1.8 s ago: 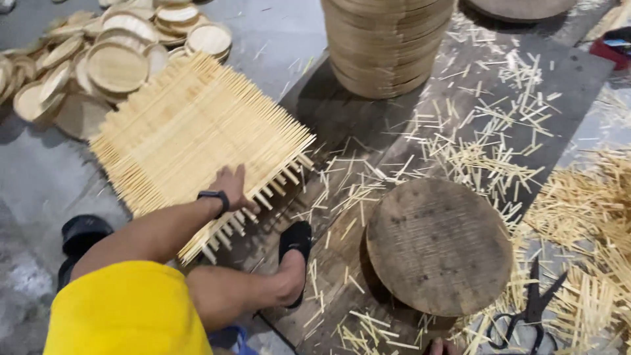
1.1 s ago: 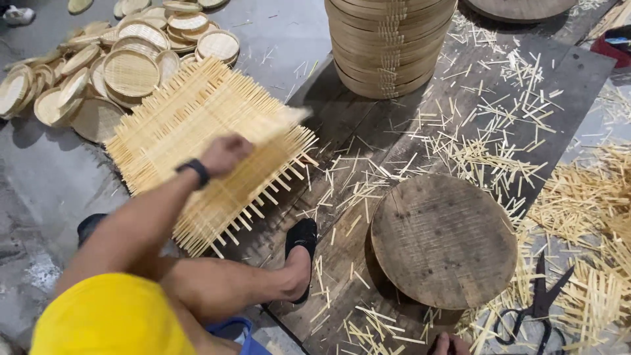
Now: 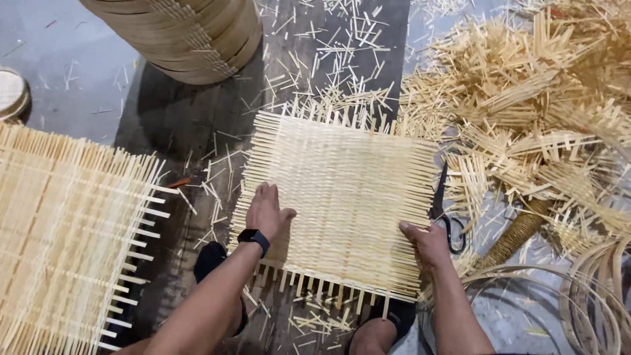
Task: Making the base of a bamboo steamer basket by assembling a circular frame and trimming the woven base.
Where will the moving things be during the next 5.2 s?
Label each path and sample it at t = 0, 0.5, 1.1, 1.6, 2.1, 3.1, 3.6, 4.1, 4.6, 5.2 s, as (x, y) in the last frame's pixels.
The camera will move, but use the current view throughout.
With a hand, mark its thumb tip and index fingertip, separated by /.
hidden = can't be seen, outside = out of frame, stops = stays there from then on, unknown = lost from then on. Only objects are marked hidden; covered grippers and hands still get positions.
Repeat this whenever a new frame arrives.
woven bamboo mat: (340, 202) (339, 202) (344, 204) (322, 191) (323, 185) (345, 195) stops
thin bamboo hoop: hidden hidden hidden (536, 324) (533, 331) (373, 214) (363, 256) (352, 240) (357, 192) (333, 195)
left hand: (296, 214)/(275, 194) (296, 211)/(272, 182) (298, 210)/(280, 186) (307, 253)/(338, 219) (313, 258)/(341, 216) (278, 144)/(287, 161) (288, 165)/(294, 183) (288, 153)/(292, 176) (263, 173)/(270, 193) (264, 184)/(269, 187)
right hand: (403, 224)/(402, 217) (405, 225)/(406, 218) (407, 227)/(409, 224) (429, 235)/(441, 233) (427, 317)/(433, 320) (523, 185)/(490, 191) (499, 211)/(476, 223) (484, 217)/(466, 230) (487, 210)/(462, 210) (411, 209)/(418, 190)

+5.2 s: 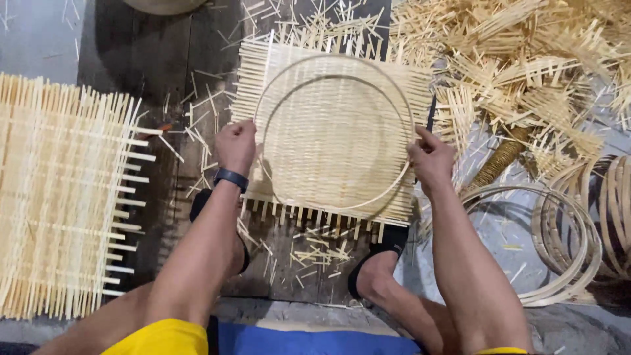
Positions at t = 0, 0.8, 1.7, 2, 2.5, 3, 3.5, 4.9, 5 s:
woven bamboo mat: (330, 133) (330, 133) (330, 133) (330, 133) (342, 120) (327, 127) (324, 138) (326, 148) (321, 141)
thin bamboo hoop: (334, 133) (332, 133) (333, 130) (329, 132) (335, 110) (324, 106) (325, 119) (327, 133) (321, 130)
left hand: (251, 124)/(256, 127) (260, 138)/(254, 130) (263, 139)/(258, 135) (261, 139)/(255, 135) (337, 70)/(332, 44) (325, 62)/(330, 58) (326, 58)/(312, 68) (271, 88)/(267, 105) (269, 90)/(265, 99)
right hand: (407, 146)/(414, 127) (399, 144)/(405, 140) (403, 145)/(409, 143) (402, 142)/(405, 142) (294, 192)/(300, 156) (343, 71)/(348, 47) (367, 60)/(370, 66) (301, 68)/(311, 52) (332, 76)/(343, 55)

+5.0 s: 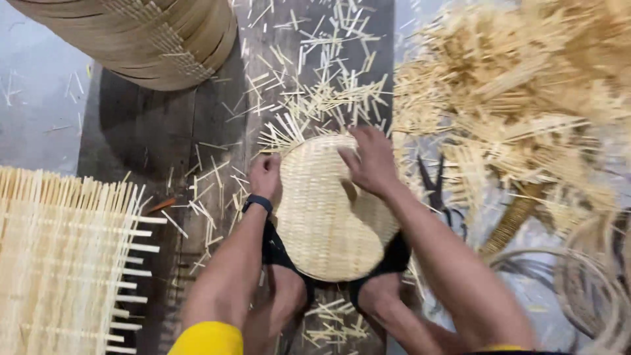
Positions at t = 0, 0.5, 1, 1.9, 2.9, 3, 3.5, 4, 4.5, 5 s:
woven bamboo mat: (333, 207) (338, 190) (341, 209) (352, 236) (383, 179) (389, 179) (344, 238) (345, 227) stops
thin bamboo hoop: (333, 208) (338, 191) (341, 211) (352, 239) (383, 179) (388, 181) (343, 238) (342, 227) stops
round wooden mold with two cleats: hidden hidden hidden (352, 239) (383, 179) (388, 181) (345, 238) (343, 227) stops
large black scissors: (437, 200) (437, 200) (437, 200) (437, 200) (437, 200) (437, 200) (437, 200) (430, 210) (440, 246) (418, 244)
left hand: (278, 157)/(274, 165) (273, 180)/(267, 178) (263, 182)/(268, 188) (337, 230)/(297, 202) (360, 172)/(352, 130) (365, 173)/(359, 127) (319, 230)/(322, 191) (357, 266)/(372, 223) (350, 265)/(369, 227) (349, 264)/(372, 235)
right hand: (341, 151)/(351, 129) (479, 275)/(481, 263) (406, 215)/(411, 218) (382, 235)/(401, 200) (405, 179)/(416, 141) (414, 186)/(431, 147) (431, 236)/(434, 220) (415, 231)/(441, 223) (419, 270)/(428, 274) (418, 256)/(427, 260)

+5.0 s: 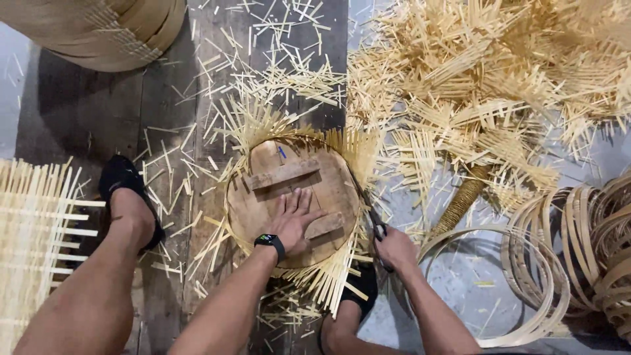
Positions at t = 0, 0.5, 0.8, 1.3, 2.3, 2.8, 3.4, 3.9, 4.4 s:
woven bamboo mat: (294, 205) (292, 211) (295, 209) (293, 205) (287, 212) (285, 215) (283, 216) stops
thin bamboo hoop: (293, 205) (292, 211) (295, 209) (293, 205) (287, 212) (287, 215) (285, 217) (283, 213) (281, 219)
round wooden mold with two cleats: (294, 204) (292, 210) (295, 208) (293, 204) (288, 212) (287, 215) (285, 217) (283, 213) (281, 219)
large black scissors: (375, 219) (371, 200) (367, 184) (359, 177) (358, 174) (356, 175) (348, 171) (353, 170) (351, 178)
left hand: (300, 241)/(322, 211) (296, 245)/(320, 214) (295, 247)/(319, 219) (281, 249)/(313, 226) (321, 187)/(265, 173) (331, 204)/(278, 173) (326, 226)/(286, 175) (319, 241)/(302, 184) (300, 258)/(312, 207)
right hand: (374, 230)/(384, 234) (380, 219)/(392, 217) (368, 202)/(390, 194) (365, 200)/(370, 189) (359, 198)/(381, 192) (361, 194)/(379, 186) (362, 195)/(376, 195) (370, 204)/(386, 191) (371, 204)/(380, 200)

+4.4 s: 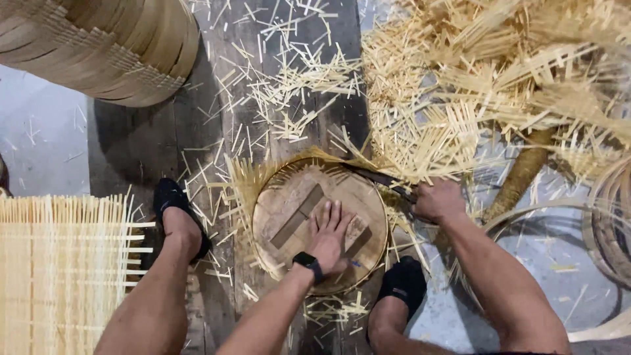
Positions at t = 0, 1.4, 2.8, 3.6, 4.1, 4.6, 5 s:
woven bamboo mat: (317, 225) (311, 227) (314, 228) (312, 226) (312, 230) (305, 230) (305, 230)
thin bamboo hoop: (320, 226) (311, 229) (314, 228) (312, 226) (312, 230) (305, 230) (305, 230)
round wooden mold with two cleats: (320, 226) (311, 229) (314, 228) (312, 226) (312, 230) (305, 230) (305, 230)
large black scissors: (386, 181) (385, 182) (363, 178) (383, 185) (380, 180) (455, 234) (495, 111)
bunch of woven bamboo offcuts: hidden (433, 172) (433, 172) (433, 172) (433, 172) (433, 172) (488, 57)
left hand: (343, 264)/(351, 212) (324, 261)/(343, 248) (364, 240)/(314, 194) (336, 276)/(336, 213) (328, 282)/(340, 221) (350, 265)/(337, 220) (399, 100)/(375, 87)
right hand: (417, 204)/(427, 198) (402, 185)/(415, 186) (402, 190)/(410, 186) (390, 198)/(400, 181) (406, 203)/(411, 187) (467, 252)/(481, 253) (489, 124)/(522, 132)

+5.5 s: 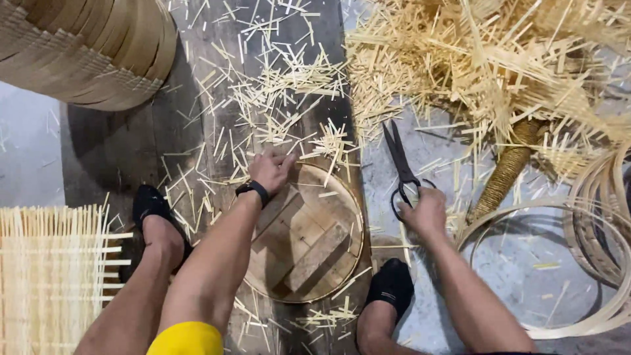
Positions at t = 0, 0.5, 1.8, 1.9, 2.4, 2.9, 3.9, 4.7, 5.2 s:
woven bamboo mat: (299, 233) (298, 235) (303, 253) (306, 250) (300, 216) (299, 219) (186, 218) (295, 219) (293, 230)
thin bamboo hoop: (299, 233) (298, 235) (303, 253) (306, 250) (300, 216) (299, 219) (186, 218) (295, 219) (293, 230)
round wooden mold with two cleats: (299, 233) (299, 236) (303, 253) (306, 250) (300, 216) (292, 229) (392, 243) hidden hidden
left hand: (294, 157)/(288, 156) (327, 167)/(317, 163) (246, 260)/(246, 261) (249, 256)/(247, 259) (280, 266)/(279, 266) (241, 247)/(249, 243) (110, 218)/(102, 205) (217, 187)/(227, 184) (348, 286)/(348, 258)
right hand: (397, 203)/(415, 192) (363, 225)/(366, 225) (367, 257)/(374, 262) (369, 248)/(372, 249) (367, 234)/(368, 235) (314, 281)/(307, 245) (368, 220)/(346, 214) (379, 257)/(377, 264) (368, 273)/(374, 279)

